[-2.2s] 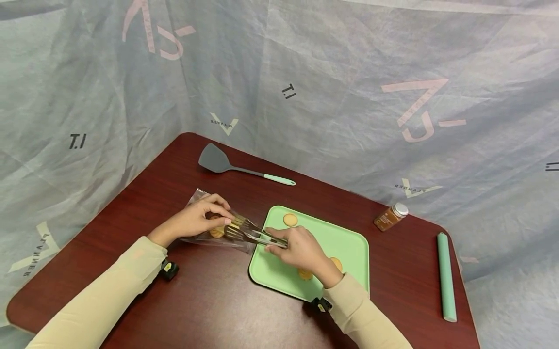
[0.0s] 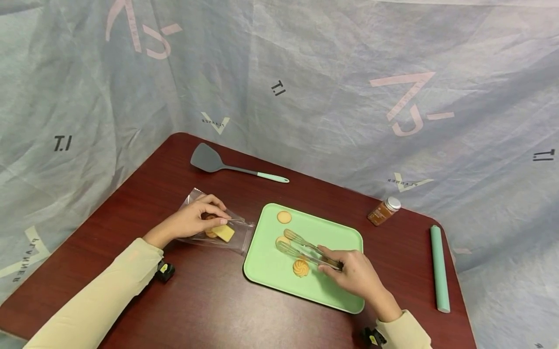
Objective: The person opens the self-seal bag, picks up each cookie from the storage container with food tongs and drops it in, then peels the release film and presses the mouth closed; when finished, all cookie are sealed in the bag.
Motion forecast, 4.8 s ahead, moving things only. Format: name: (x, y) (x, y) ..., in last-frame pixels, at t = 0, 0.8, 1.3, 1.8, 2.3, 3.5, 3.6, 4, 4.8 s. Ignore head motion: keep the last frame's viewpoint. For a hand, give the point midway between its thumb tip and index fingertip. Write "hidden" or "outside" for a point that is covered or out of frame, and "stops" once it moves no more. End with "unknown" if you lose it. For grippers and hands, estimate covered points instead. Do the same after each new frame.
metal food tongs: (309, 252) (311, 252) (310, 251) (291, 246) (265, 242) (247, 231) (246, 231) (246, 231) (304, 248)
smooth round cookie: (283, 243) (285, 242) (282, 240) (263, 239) (238, 236) (224, 226) stops
right hand: (321, 259) (323, 259) (321, 257) (302, 253) (278, 247) (259, 236) (258, 235) (258, 236) (315, 254)

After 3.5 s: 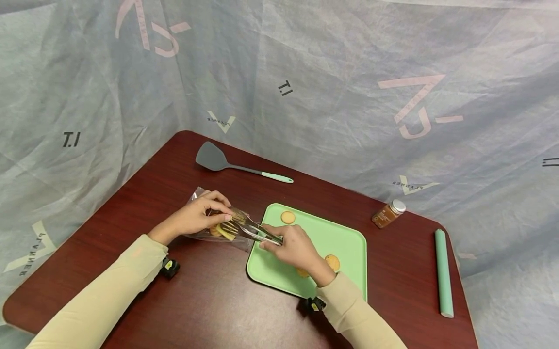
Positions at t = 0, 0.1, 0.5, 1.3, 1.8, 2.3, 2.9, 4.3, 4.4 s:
metal food tongs: (252, 231) (251, 231) (250, 231) (309, 249) (338, 273) (339, 270) (338, 268) (335, 262) (335, 262)
swirled butter cookie: (303, 272) (303, 272) (303, 272) (303, 272) (303, 272) (309, 255) (309, 253) (304, 248) (304, 249)
right hand: (263, 235) (262, 235) (262, 236) (319, 255) (348, 279) (349, 276) (348, 274) (346, 268) (346, 269)

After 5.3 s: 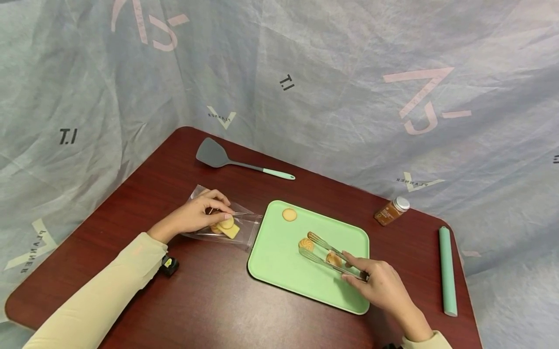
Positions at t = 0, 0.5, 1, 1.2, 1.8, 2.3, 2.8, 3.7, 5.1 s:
metal food tongs: (334, 260) (333, 260) (322, 253) (308, 249) (273, 238) (259, 232) (257, 230) (275, 237) (363, 274)
swirled butter cookie: (306, 246) (306, 246) (293, 242) (279, 239) (247, 232) (233, 227) (232, 224) stops
right hand: (345, 265) (344, 266) (333, 261) (320, 256) (285, 243) (272, 238) (270, 234) (286, 242) (373, 281)

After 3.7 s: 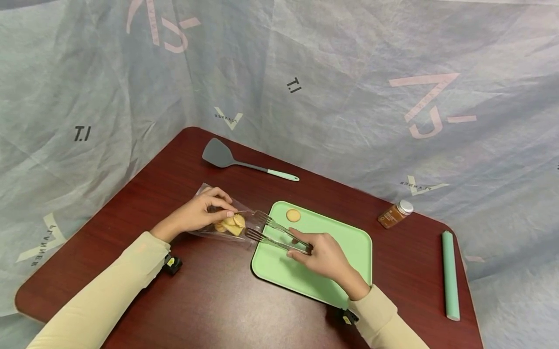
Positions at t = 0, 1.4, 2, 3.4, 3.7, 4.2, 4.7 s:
metal food tongs: (279, 237) (366, 276) (364, 273) (313, 254) (288, 244) (272, 240) (263, 234)
golden round cookie: hidden (336, 259) (334, 256) (285, 240) (261, 233) (246, 232) (236, 229)
right hand: (290, 242) (376, 283) (374, 280) (325, 260) (301, 250) (284, 246) (276, 239)

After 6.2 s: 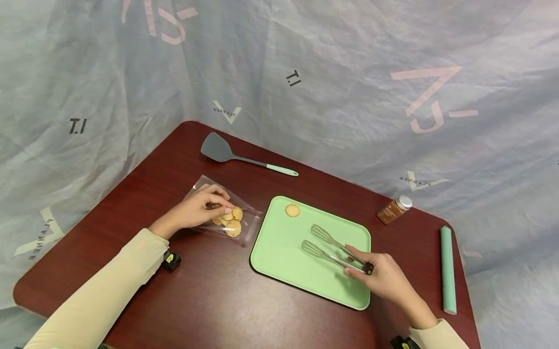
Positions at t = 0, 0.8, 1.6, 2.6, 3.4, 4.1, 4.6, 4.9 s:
metal food tongs: (338, 253) (333, 240) (315, 220) (313, 229) (275, 235) (263, 228) (264, 227) (272, 226)
pale round cookie: (293, 210) (293, 210) (290, 211) (287, 220) (246, 227) (233, 224) stops
right hand: (347, 259) (344, 247) (326, 228) (324, 236) (286, 240) (274, 233) (276, 232) (283, 231)

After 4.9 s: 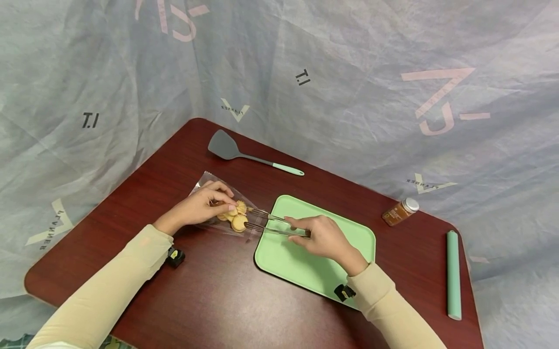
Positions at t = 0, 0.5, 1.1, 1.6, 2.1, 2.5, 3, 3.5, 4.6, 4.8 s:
metal food tongs: (278, 225) (274, 226) (283, 229) (354, 238) (404, 281) (404, 284) (400, 286) (404, 283) stops
left hand: (237, 208) (237, 208) (237, 209) (237, 210) (239, 210) (238, 209) (238, 210) (240, 208) (263, 200) (263, 197)
right hand: (289, 230) (286, 229) (294, 235) (365, 246) (415, 278) (412, 281) (410, 282) (415, 273) (314, 226) (286, 215)

